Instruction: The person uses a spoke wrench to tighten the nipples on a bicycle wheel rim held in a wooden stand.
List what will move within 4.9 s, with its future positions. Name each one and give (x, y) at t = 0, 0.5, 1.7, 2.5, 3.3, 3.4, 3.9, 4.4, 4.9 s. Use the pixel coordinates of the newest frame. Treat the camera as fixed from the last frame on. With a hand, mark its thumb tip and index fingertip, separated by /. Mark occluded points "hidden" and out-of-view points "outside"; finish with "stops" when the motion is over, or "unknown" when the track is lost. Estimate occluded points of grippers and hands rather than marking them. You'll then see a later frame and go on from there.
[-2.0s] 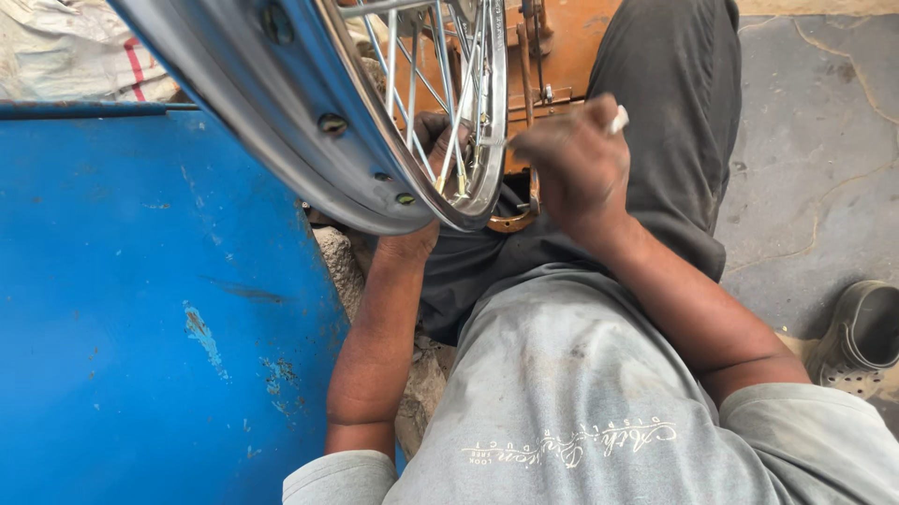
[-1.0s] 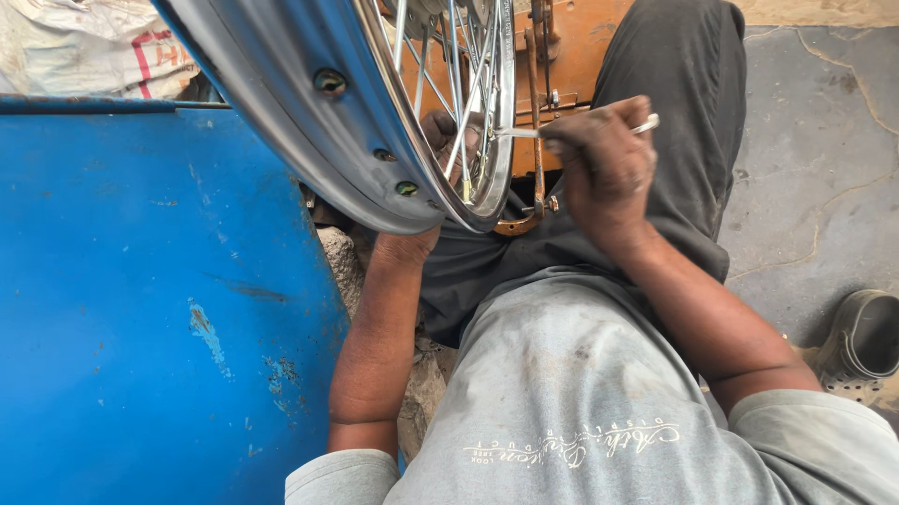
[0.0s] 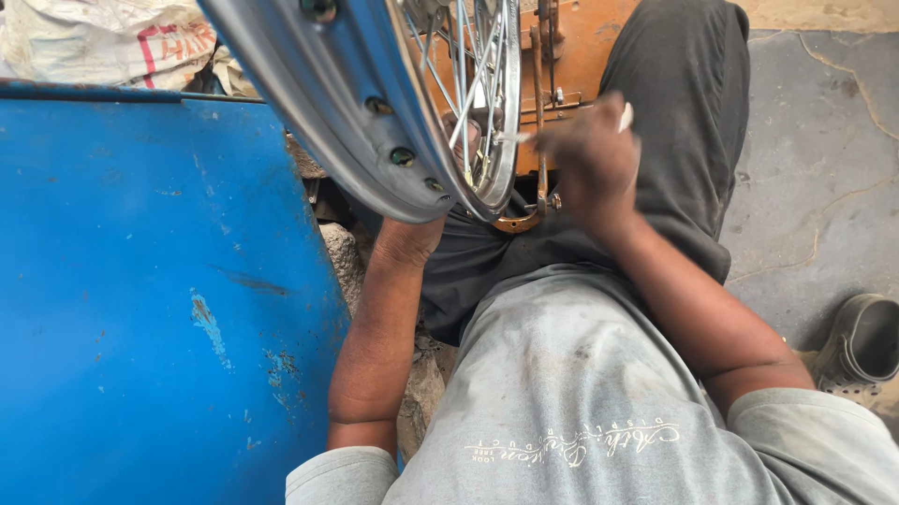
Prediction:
small metal spoke wrench: (562, 130) (558, 116) (555, 92) (542, 115) (551, 107) (560, 102) (541, 131) (540, 127) (536, 134)
left hand: (474, 144)/(474, 137) (469, 119)/(478, 110) (473, 108)/(480, 102) (465, 102)/(466, 94) stops
right hand: (541, 133)/(536, 138) (528, 116)/(531, 116) (547, 87)/(542, 92) (518, 126)/(516, 121) (549, 96)/(542, 102) (555, 97)/(554, 103) (513, 138)/(519, 132) (512, 139)/(518, 129) (515, 140)/(511, 137)

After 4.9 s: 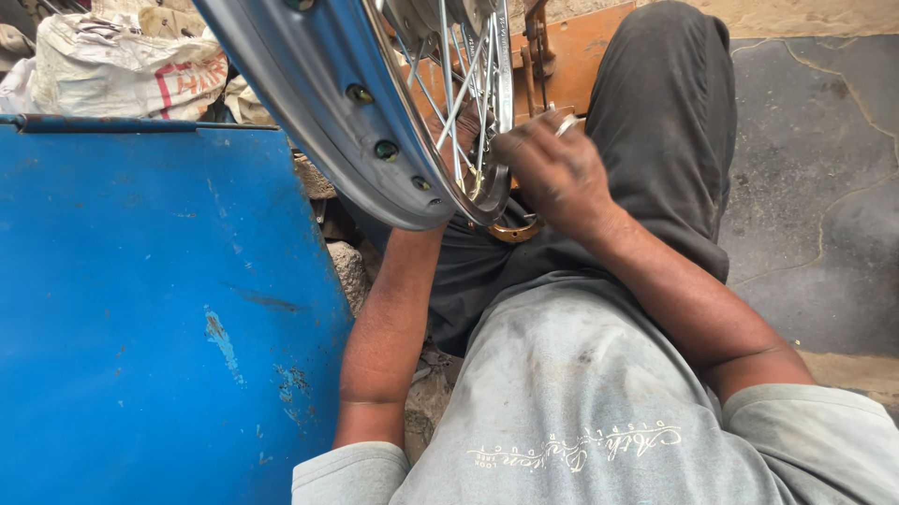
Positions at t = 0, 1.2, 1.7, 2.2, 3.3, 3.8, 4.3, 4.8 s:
small metal spoke wrench: (534, 135) (539, 126) (535, 131) (561, 108) (531, 121) (555, 147) (550, 132) (513, 113)
left hand: (466, 112)/(464, 103) (475, 120)/(486, 111) (472, 120)/(477, 110) (457, 147)/(450, 117) (463, 143)/(459, 142) (466, 129)/(463, 128) (470, 132)/(465, 133) (473, 139)/(474, 141)
right hand: (514, 142)/(510, 139) (535, 119)/(529, 121) (507, 145)/(510, 137) (569, 103)/(562, 107) (526, 118)/(521, 117) (523, 155)/(525, 153) (545, 146)/(526, 145) (511, 102)/(504, 109)

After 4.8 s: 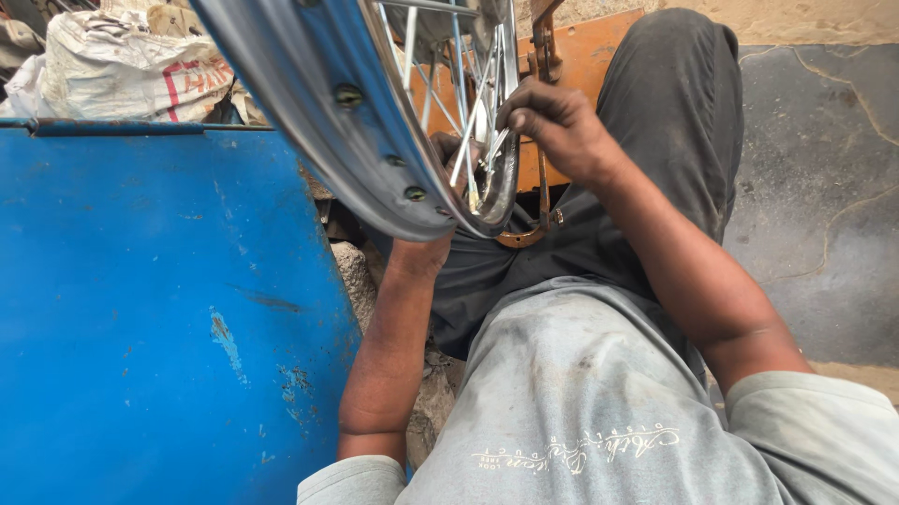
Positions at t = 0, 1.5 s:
small metal spoke wrench: (511, 123) (530, 126)
right hand: (509, 113)/(502, 120) (532, 123)/(525, 122)

